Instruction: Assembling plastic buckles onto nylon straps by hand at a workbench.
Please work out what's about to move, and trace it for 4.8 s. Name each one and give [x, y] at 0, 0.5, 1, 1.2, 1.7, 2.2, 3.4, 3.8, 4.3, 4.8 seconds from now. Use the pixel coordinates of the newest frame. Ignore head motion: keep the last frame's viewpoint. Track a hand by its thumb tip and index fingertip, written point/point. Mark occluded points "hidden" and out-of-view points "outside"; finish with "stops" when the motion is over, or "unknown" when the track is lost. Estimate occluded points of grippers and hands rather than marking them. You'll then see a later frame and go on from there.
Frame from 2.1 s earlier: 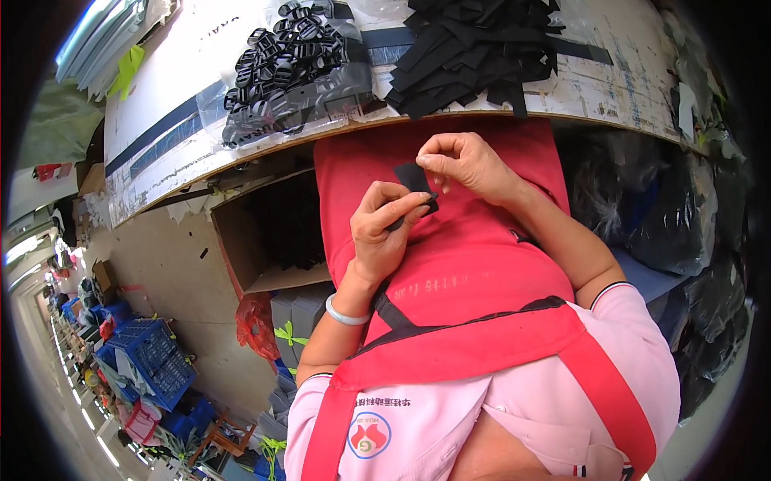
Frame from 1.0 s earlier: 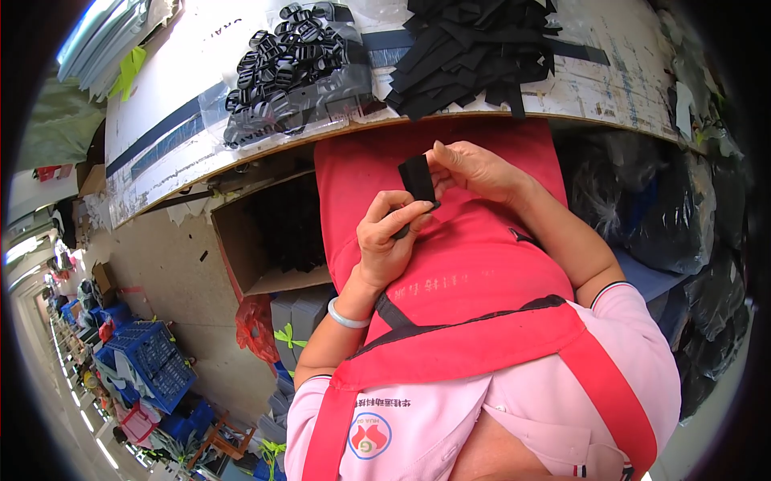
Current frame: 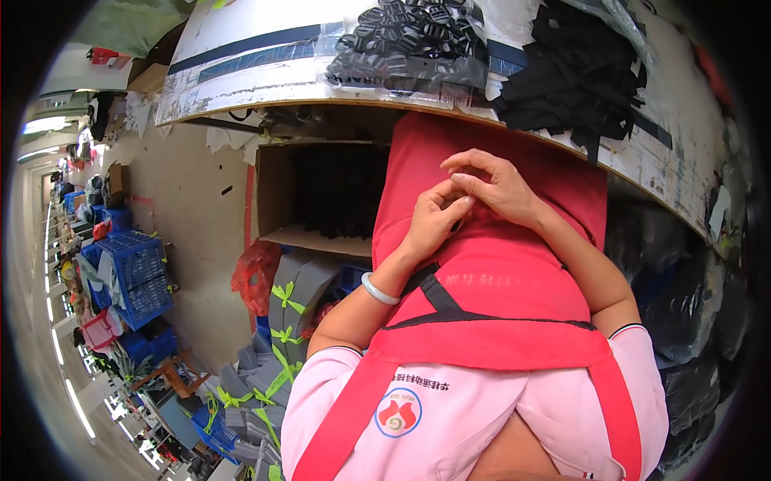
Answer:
handful of black plastic buckles: [455, 224] [393, 221] [385, 233] [379, 212] hidden hidden hidden [360, 171] [455, 193] [463, 189]
black plastic buckle: hidden hidden hidden hidden hidden hidden hidden [356, 151] [469, 170] [478, 165]
left hand: [467, 198]/[472, 186] [386, 184]/[404, 183] [381, 213]/[387, 222] [375, 194]/[380, 194] [388, 188]/[386, 194] [397, 170]/[397, 174] [381, 179]/[385, 178] [351, 153]/[365, 152] [464, 171]/[468, 179] [475, 169]/[478, 175]
right hand: [459, 177]/[450, 168] [469, 186]/[463, 182] [465, 178]/[459, 179] [460, 169]/[456, 169] [463, 176]/[458, 170] [467, 186]/[461, 181] [457, 174]/[451, 166] [533, 119]/[532, 107] [566, 84]/[576, 85] [601, 66]/[602, 65]

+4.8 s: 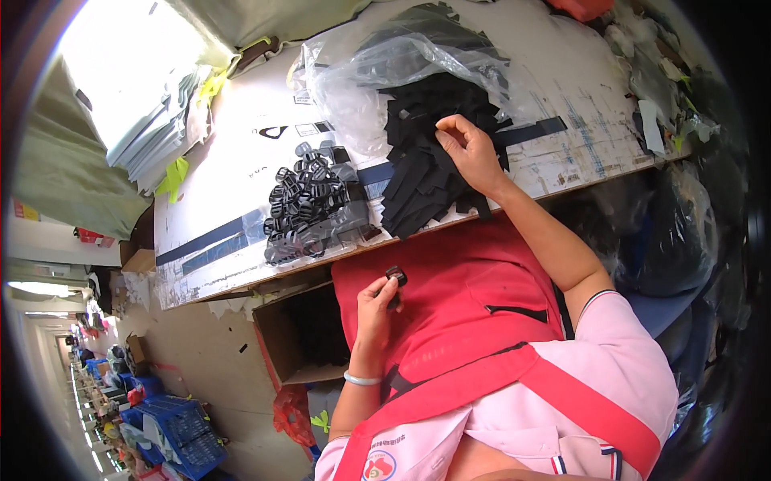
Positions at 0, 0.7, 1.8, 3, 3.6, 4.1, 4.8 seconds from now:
handful of black plastic buckles: [393, 299] [381, 286] hidden [388, 292] [389, 313] [379, 323] [350, 335]
black plastic buckle: [396, 275] [395, 263] [405, 274] [405, 271] [419, 297] [408, 305] hidden
black nylon strap: hidden [418, 278] [413, 276] [416, 281] [410, 280] [398, 286] hidden
left hand: [394, 280]/[401, 282] [395, 272]/[394, 264] [400, 281]/[400, 269] [406, 278]/[403, 269] [415, 303]/[413, 293] [405, 312]/[402, 304] [372, 328]/[342, 300]
right hand: [438, 134]/[440, 130] [421, 275]/[425, 279] [413, 264]/[407, 263] [416, 276]/[417, 269] [415, 267]/[413, 269] [399, 271]/[403, 271] [365, 317]/[361, 316]

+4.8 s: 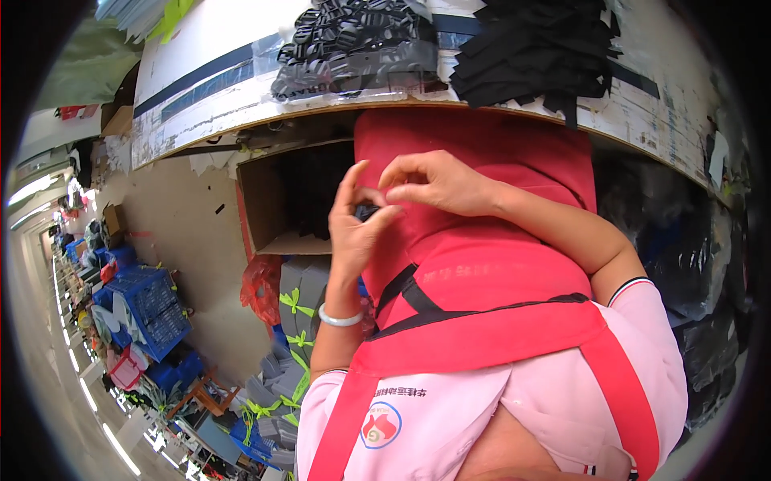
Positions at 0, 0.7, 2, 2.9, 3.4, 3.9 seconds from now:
handful of black plastic buckles: [365, 212] [422, 199] [434, 169] [429, 170] [426, 171] [435, 200]
black plastic buckle: hidden [434, 169] [455, 140] [451, 140] [460, 147] [476, 185]
black nylon strap: hidden hidden [493, 180] [472, 153] [470, 160] [470, 177]
left hand: [397, 209]/[366, 164] [431, 169]/[440, 182] [455, 154]/[454, 140] [445, 144]/[452, 144] [454, 158]/[454, 146] [466, 190]/[472, 181]
right hand: [396, 192]/[390, 190] [480, 139]/[482, 136] [476, 137]/[473, 149] [480, 137]/[474, 137] [476, 143]/[469, 136] [482, 148]/[475, 151]

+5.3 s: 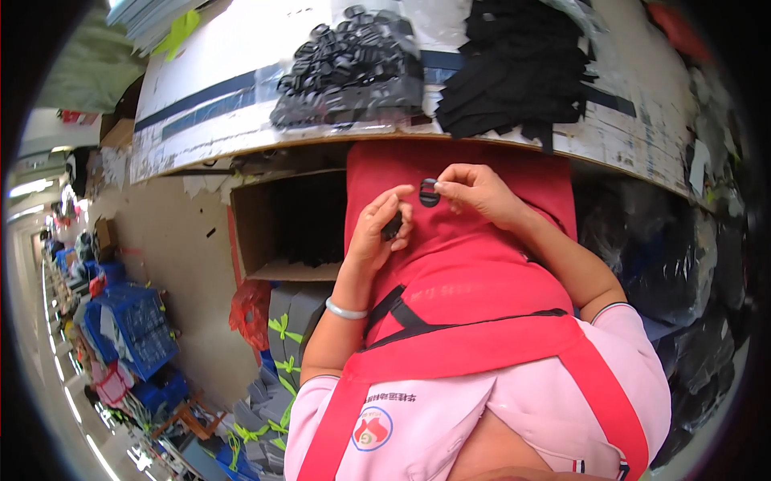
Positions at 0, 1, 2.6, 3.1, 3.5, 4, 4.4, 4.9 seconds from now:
handful of black plastic buckles: [392, 226] [435, 213] hidden [413, 196] [418, 210] [421, 215] hidden hidden
black plastic buckle: [429, 192] [452, 190] [438, 164] [446, 170] [455, 196] [458, 199] [344, 205] hidden
black nylon strap: hidden hidden [462, 178] [453, 185] [453, 207] [455, 210] [357, 191] hidden
left hand: [394, 196]/[409, 187] [445, 185]/[450, 199] [436, 170]/[444, 169] [441, 185]/[441, 172] [447, 204]/[451, 195] [451, 209]/[453, 200] [332, 215]/[333, 199] [389, 182]/[387, 166]
right hand: [439, 186]/[438, 193] [517, 93]/[516, 82] [473, 173]/[468, 167] [464, 172]/[458, 171] [460, 187]/[455, 188] [459, 184]/[459, 179] [450, 186]/[450, 184] [475, 79]/[467, 67]

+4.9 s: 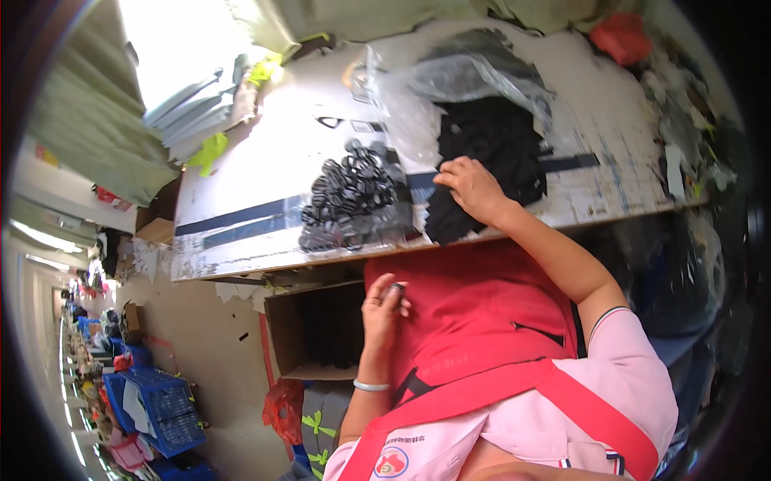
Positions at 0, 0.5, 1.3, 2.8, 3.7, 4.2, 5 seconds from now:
black plastic buckle: [396, 289] [420, 294] [425, 275] hidden [436, 278] [427, 270] [423, 270]
black nylon strap: hidden hidden [448, 278] [443, 292] [462, 300] [459, 295] [434, 277]
left hand: [396, 289]/[393, 276] [416, 293]/[418, 281] [420, 278]/[427, 275] [420, 278]/[420, 275] [435, 287]/[436, 276] [427, 282]/[426, 273] [421, 275]/[423, 268]
right hand: [449, 189]/[441, 181] [445, 170]/[442, 168] [433, 271]/[432, 271] [447, 293]/[446, 290] [447, 286]/[448, 293] [441, 271]/[442, 283] [444, 279]/[449, 282]

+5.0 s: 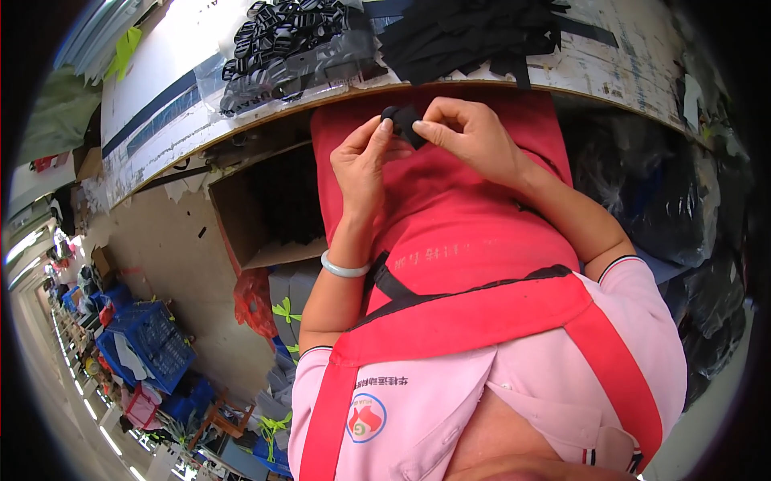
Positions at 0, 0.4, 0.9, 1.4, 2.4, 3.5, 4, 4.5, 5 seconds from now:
black plastic buckle: [392, 118] [409, 135] [416, 148] [423, 165] hidden hidden hidden hidden hidden
black nylon strap: [408, 126] [410, 139] [415, 153] [421, 163] hidden hidden hidden hidden hidden
handful of black plastic buckles: hidden hidden hidden hidden [262, 30] [269, 35] [402, 157] [404, 169] [406, 165]
black plastic buckle: hidden hidden hidden hidden hidden hidden [406, 123] [425, 150] [429, 144]
left hand: [389, 124]/[392, 115] [402, 148]/[401, 135] [407, 157]/[409, 146] [413, 173]/[417, 163] [310, 27]/[265, 15] [249, 21]/[266, 15] [392, 129]/[417, 130] [408, 144]/[417, 150] [425, 149]/[424, 161]
right hand: [423, 130]/[430, 134] [422, 120]/[422, 129] [418, 139]/[419, 126] [424, 142]/[428, 140] [408, 168]/[404, 166] [411, 151]/[407, 147] [413, 126]/[411, 121] [438, 146]/[426, 140] [437, 60]/[433, 47]

